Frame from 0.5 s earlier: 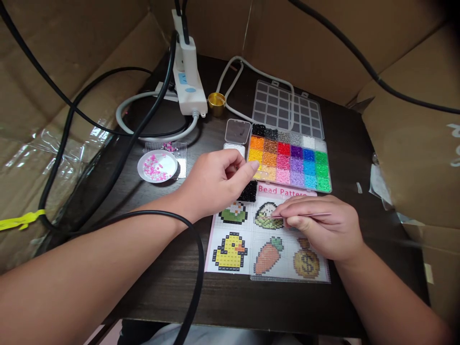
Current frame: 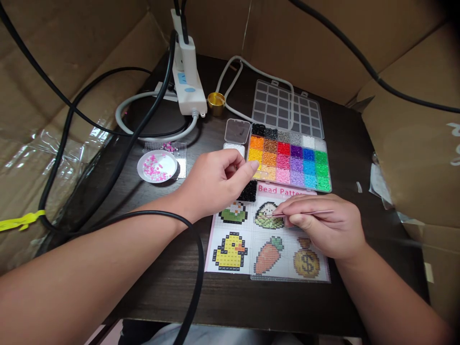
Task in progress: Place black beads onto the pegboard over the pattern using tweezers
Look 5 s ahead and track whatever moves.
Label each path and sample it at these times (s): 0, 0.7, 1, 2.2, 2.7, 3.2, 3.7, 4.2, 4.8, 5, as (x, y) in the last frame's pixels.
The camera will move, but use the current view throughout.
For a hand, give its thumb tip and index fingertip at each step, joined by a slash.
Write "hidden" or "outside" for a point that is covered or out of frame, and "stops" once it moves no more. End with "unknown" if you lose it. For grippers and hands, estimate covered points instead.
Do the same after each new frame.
pink tweezers: (305, 214) (333, 181) (333, 179) (314, 188) (316, 186) (311, 187) (305, 190) stops
right hand: (287, 216)/(279, 214) (344, 172)/(331, 172) (341, 171)/(329, 173) (303, 188)/(299, 181) (301, 186)/(295, 180) (299, 187)/(293, 182) (300, 188)/(293, 182) (303, 188)/(296, 182) (299, 188)/(292, 183) (298, 189)/(291, 183)

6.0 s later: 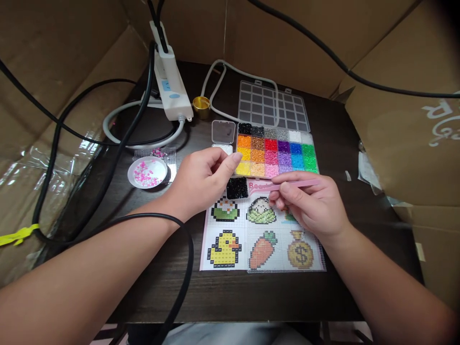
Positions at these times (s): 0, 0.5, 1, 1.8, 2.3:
pink tweezers: (289, 185) (289, 185) (294, 186) (312, 180) (331, 167)
clear square pegboard: (284, 229) (284, 229) (287, 228) (293, 227) (296, 227)
right hand: (280, 187)/(273, 181) (280, 186)/(273, 180) (287, 188)/(281, 182) (320, 176)/(309, 175) (347, 153)/(330, 162)

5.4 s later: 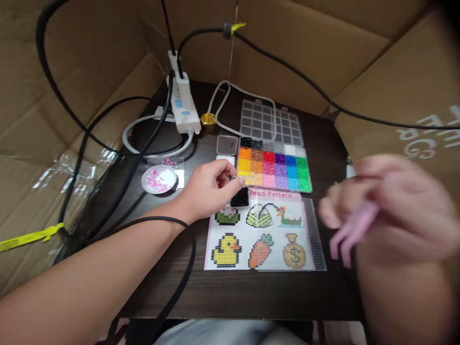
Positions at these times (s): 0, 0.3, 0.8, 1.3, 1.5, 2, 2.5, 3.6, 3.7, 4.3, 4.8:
pink tweezers: (358, 224) (313, 221) (325, 223) (325, 212) (332, 202) (339, 189) (325, 181) (302, 193) (302, 193) (301, 193) (298, 202)
right hand: (360, 191)/(344, 176) (315, 190)/(305, 179) (317, 186)/(317, 191) (330, 182)/(324, 194) (341, 182)/(332, 192) (340, 172)/(336, 179) (340, 179)/(332, 180) (284, 188)/(285, 186) (284, 189)/(285, 186) (286, 192)/(287, 188) (281, 203)/(282, 201)

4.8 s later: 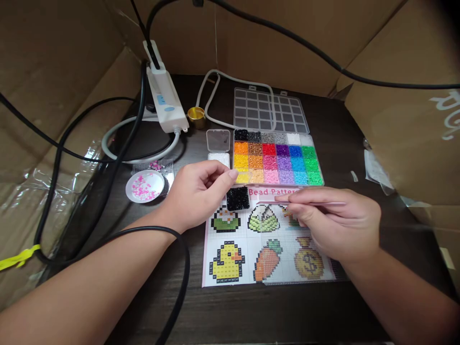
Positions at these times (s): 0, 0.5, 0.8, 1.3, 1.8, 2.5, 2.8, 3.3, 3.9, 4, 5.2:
pink tweezers: (309, 203) (302, 203) (311, 199) (334, 209) (327, 216) (330, 214) (330, 217) (343, 192) (338, 168) (338, 168) (316, 181)
right hand: (287, 205)/(288, 203) (284, 206)/(287, 202) (302, 197)/(316, 200) (332, 189)/(336, 200) (349, 183)/(329, 202) (335, 185)/(337, 194) (353, 180)/(332, 191) (346, 148)/(320, 155) (371, 147)/(361, 150) (375, 145)/(365, 149) (310, 184)/(301, 169)

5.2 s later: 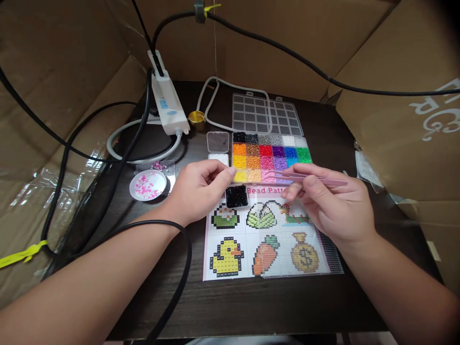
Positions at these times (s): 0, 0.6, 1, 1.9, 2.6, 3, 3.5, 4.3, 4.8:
pink tweezers: (308, 177) (302, 181) (299, 186) (277, 200) (275, 202) (275, 203) (274, 202) (283, 199) (302, 204)
black bead: hidden hidden hidden hidden hidden hidden hidden (247, 205) (275, 213)
right hand: (303, 180)/(294, 167) (295, 183)/(295, 170) (289, 190)/(287, 177) (269, 203)/(263, 198) (268, 205)/(261, 201) (268, 206)/(262, 203) (268, 205)/(262, 201) (278, 201)/(274, 194) (292, 213)/(285, 210)

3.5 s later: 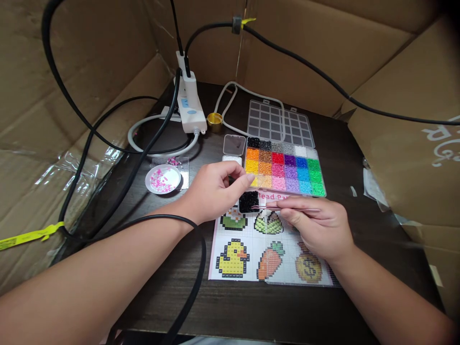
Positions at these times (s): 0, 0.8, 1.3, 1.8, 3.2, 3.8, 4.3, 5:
pink tweezers: (286, 208) (295, 206) (315, 213) (312, 213) (293, 203) (289, 206) (291, 204) (314, 209)
black bead: hidden (259, 208) (286, 219) (285, 219) hidden hidden hidden hidden
black bead: hidden hidden hidden hidden hidden hidden (256, 210) (287, 217)
right hand: (280, 210)/(275, 205) (290, 207)/(287, 201) (303, 221)/(297, 217) (299, 220)/(295, 218) (286, 205)/(282, 200) (281, 208)/(275, 204) (287, 205)/(282, 201) (301, 216)/(295, 214)

